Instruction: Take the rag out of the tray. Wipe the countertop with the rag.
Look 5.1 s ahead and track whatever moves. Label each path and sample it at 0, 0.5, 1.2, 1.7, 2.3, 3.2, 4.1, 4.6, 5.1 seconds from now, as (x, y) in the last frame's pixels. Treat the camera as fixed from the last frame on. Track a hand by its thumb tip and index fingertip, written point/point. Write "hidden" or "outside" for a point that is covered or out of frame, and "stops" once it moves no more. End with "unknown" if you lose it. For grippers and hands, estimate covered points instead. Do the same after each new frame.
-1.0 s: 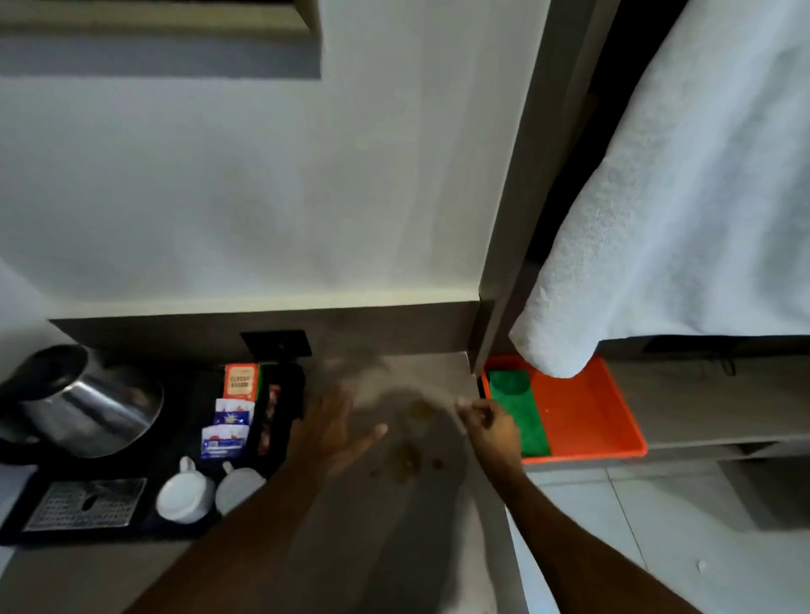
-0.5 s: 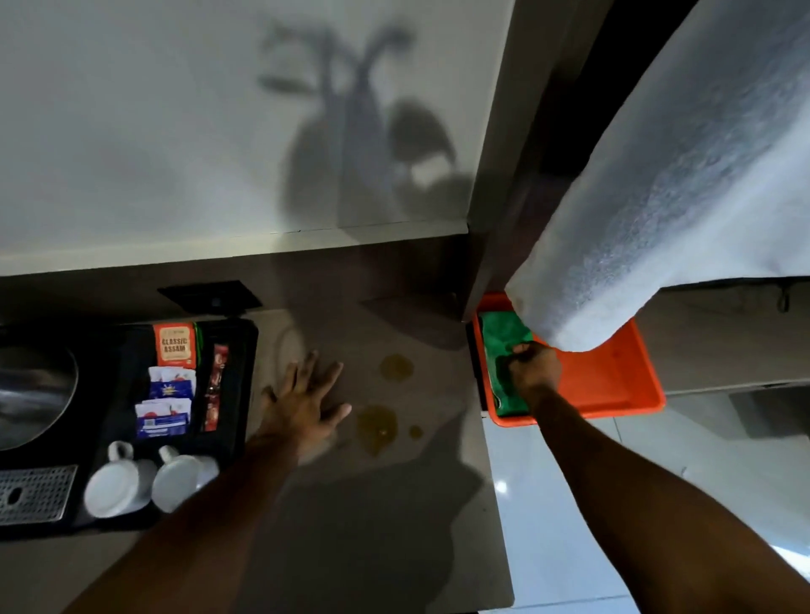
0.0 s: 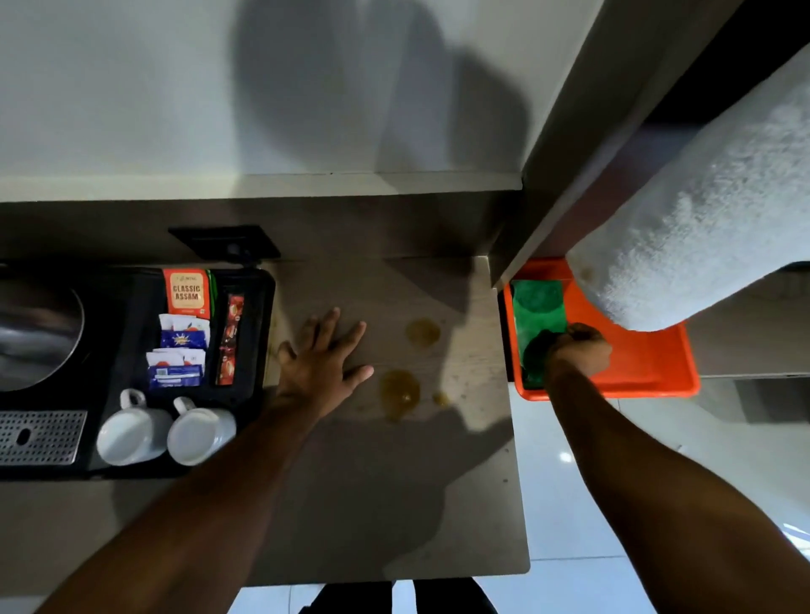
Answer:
green rag: (538, 332) (537, 333) (430, 345) (410, 305) (392, 324) (408, 367) (393, 505) (438, 523) (399, 448)
left hand: (369, 365)/(358, 319) (369, 368)/(358, 320) (335, 406)/(324, 367) (335, 404)/(324, 366) (333, 404)/(323, 366) (332, 408)/(325, 371) (290, 518)/(282, 468) (291, 520)/(282, 469) (290, 527)/(286, 473)

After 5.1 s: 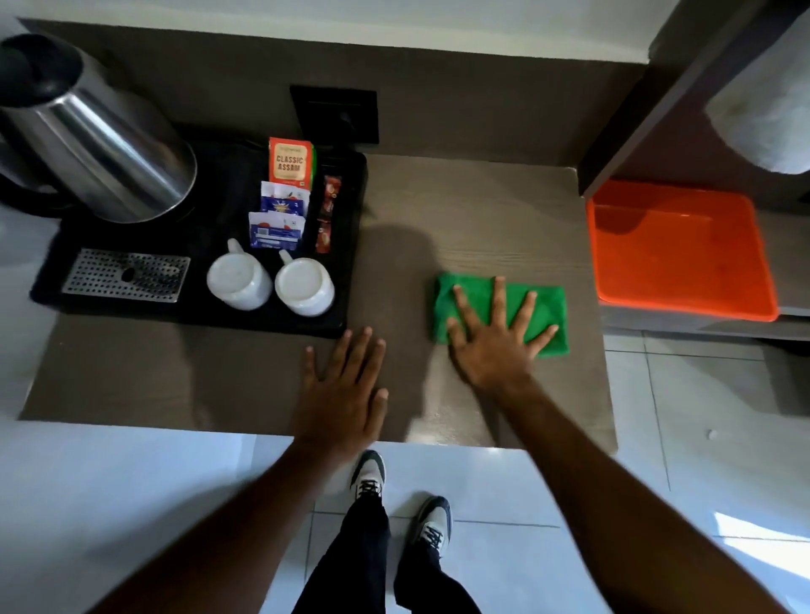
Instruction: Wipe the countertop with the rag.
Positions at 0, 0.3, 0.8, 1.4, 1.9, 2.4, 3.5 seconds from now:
green rag: (501, 314) (484, 257) (450, 363) (431, 371) (495, 385) (531, 325) (552, 252)
left hand: (379, 390)/(375, 344) (381, 394)/(375, 343) (337, 398)/(329, 350) (329, 392)/(325, 348) (389, 408)/(377, 359) (449, 342)/(446, 302) (477, 303)/(462, 268)
right hand: (450, 320)/(461, 286) (435, 263)/(447, 229) (402, 370)/(415, 330) (384, 369)/(399, 333) (451, 388)/(470, 350) (483, 330)/(494, 297) (505, 278)/(515, 244)

